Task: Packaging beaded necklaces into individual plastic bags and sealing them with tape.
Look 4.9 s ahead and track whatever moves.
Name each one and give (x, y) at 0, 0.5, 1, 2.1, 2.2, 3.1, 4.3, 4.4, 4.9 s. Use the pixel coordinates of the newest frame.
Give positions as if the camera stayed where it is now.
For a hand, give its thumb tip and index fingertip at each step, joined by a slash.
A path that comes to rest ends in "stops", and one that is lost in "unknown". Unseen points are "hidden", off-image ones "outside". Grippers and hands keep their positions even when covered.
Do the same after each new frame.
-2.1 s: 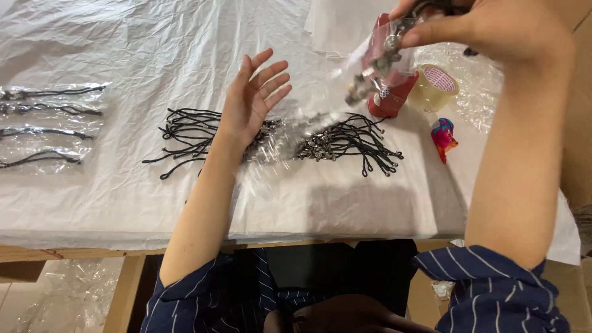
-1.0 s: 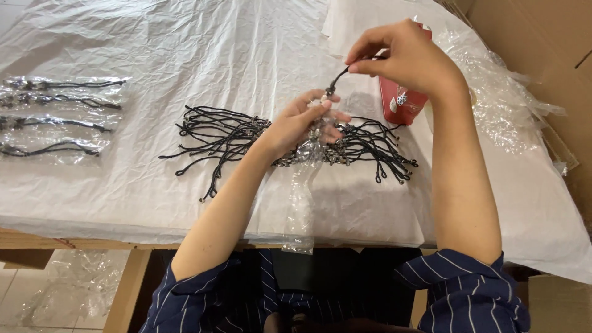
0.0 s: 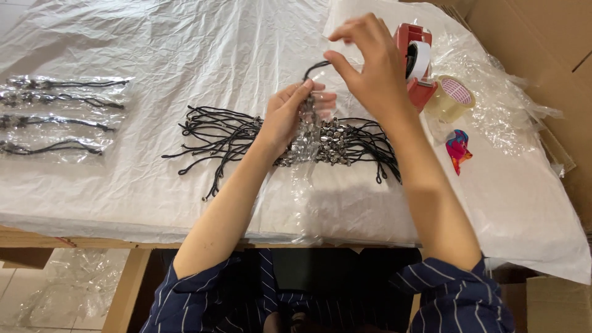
beaded black cord necklace: (309, 109) (299, 103) (303, 106) (319, 126) (318, 130) (290, 106) (358, 29) (359, 26) (353, 37)
narrow clear plastic bag: (306, 166) (308, 154) (311, 159) (315, 188) (317, 189) (325, 160) (350, 69) (353, 68) (347, 65)
left hand: (311, 83)/(324, 89) (299, 72)/(315, 78) (304, 76)/(318, 74) (331, 101)/(342, 115) (331, 100)/(342, 114) (295, 74)/(309, 75) (325, 91)/(327, 77) (324, 86)/(327, 75) (318, 77)/(329, 75)
right hand: (326, 52)/(332, 40) (307, 106)/(310, 95) (305, 109)/(308, 96) (328, 89)/(330, 85) (326, 94)/(325, 92) (302, 113)/(300, 103) outside outside (385, 6)/outside

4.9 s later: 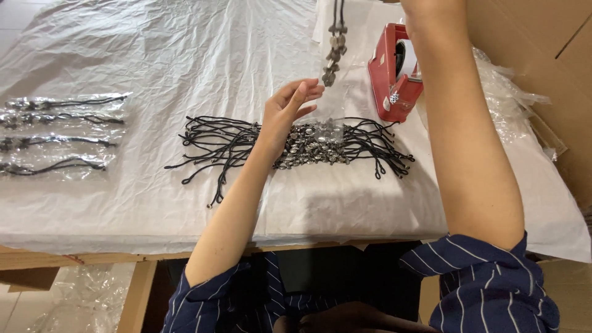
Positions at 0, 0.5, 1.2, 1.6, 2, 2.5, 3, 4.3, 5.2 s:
beaded black cord necklace: (337, 42) (342, 67) (328, 85) (320, 81) (314, 86) (301, 108) (312, 105) (332, 99) (283, 118)
narrow clear plastic bag: (333, 69) (341, 67) (331, 66) (323, 67) (314, 64) (304, 87) (314, 89) (335, 79) (292, 118)
left hand: (305, 83)/(316, 80) (299, 79)/(317, 82) (317, 93)/(340, 93) (322, 99)/(326, 79) (310, 62)/(287, 30) (312, 21)/outside (313, 23)/(315, 17) (352, 99)/(354, 81) (243, 112)/(239, 93)
right hand: (365, 9)/outside (409, 99)/(412, 91) outside outside outside outside outside outside (361, 117)/(359, 97)

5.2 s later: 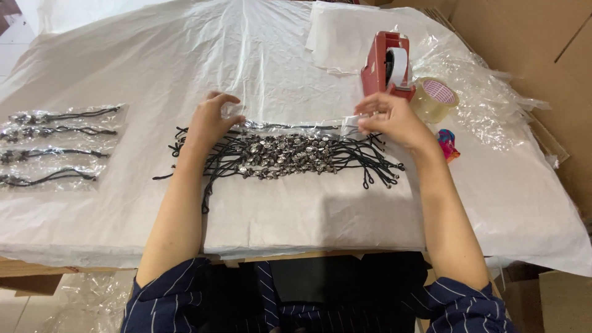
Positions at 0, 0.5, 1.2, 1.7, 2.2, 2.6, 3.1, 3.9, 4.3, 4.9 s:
beaded black cord necklace: (282, 127) (263, 128) (247, 123) (249, 123) (283, 133) (282, 135) (276, 142) (292, 153) stops
narrow clear plastic bag: (291, 127) (308, 133) (291, 133) (290, 133) (290, 134) (288, 137) (280, 146) (290, 161) stops
left hand: (244, 120)/(240, 102) (320, 145)/(319, 125) (312, 131)/(310, 128) (314, 133)/(310, 129) (313, 145)/(307, 116) (302, 149)/(293, 129) (272, 135)/(281, 119) (277, 139)/(283, 128) (288, 214)/(291, 206) (251, 194)/(254, 194)
right hand: (359, 125)/(357, 105) (353, 121)/(345, 116) (317, 129)/(318, 125) (330, 120)/(343, 113) (312, 133)/(311, 125) (306, 141)/(304, 139) (296, 171)/(298, 174) (302, 209)/(303, 211) (302, 216)/(303, 213) (305, 211)/(306, 211)

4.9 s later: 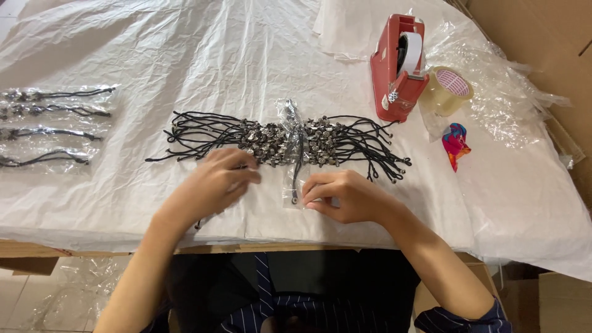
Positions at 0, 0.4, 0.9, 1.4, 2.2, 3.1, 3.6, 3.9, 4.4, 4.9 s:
left hand: (251, 186)/(255, 185) (221, 169)/(232, 170) (291, 203)/(293, 192) (293, 208)/(295, 195) (285, 208)/(296, 194) (283, 205)/(295, 193) (283, 206)/(294, 197) (282, 205)/(294, 196) stops
right hand: (307, 206)/(308, 206) (308, 204)/(307, 207) (311, 200)/(310, 203) (311, 188)/(309, 189) (430, 61)/(417, 79) (418, 66)/(422, 72) (419, 67)/(419, 76) (414, 72)/(414, 81) (419, 82)/(426, 92) (417, 77)/(426, 84)

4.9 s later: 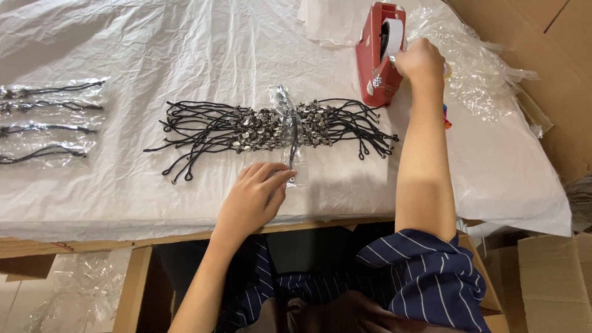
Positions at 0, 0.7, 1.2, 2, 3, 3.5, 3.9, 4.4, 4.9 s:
right hand: (401, 57)/(410, 64) (413, 57)/(398, 77) (363, 81)/(388, 79) (415, 45)/(397, 68) (409, 58)/(394, 70) (406, 59)/(392, 71) stops

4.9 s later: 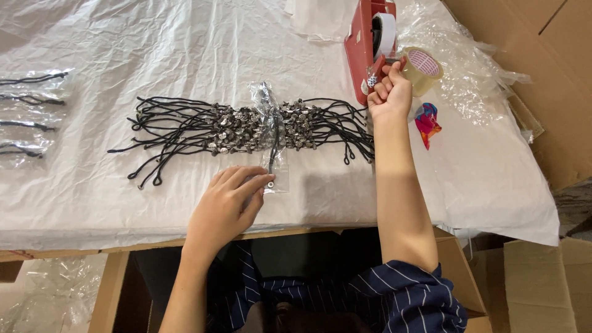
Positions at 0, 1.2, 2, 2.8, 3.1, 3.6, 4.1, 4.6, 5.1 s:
piece of clear tape: (391, 61) (262, 144) (264, 143) (259, 124) (256, 128) (255, 131) (256, 131) (275, 134) (266, 112)
left hand: (260, 189)/(272, 178) (267, 151)/(261, 138) (259, 147)/(262, 142) (264, 169)/(262, 143) (266, 169)/(264, 146) (290, 213)/(279, 189) (289, 208)/(282, 188) stops
right hand: (396, 59)/(386, 68) (311, 106)/(262, 142) (264, 144)/(264, 139) (278, 173)/(261, 123) (275, 173)/(256, 128) (275, 174)/(254, 132) (277, 170)/(257, 131) (276, 144)/(275, 139) (274, 158)/(281, 158)

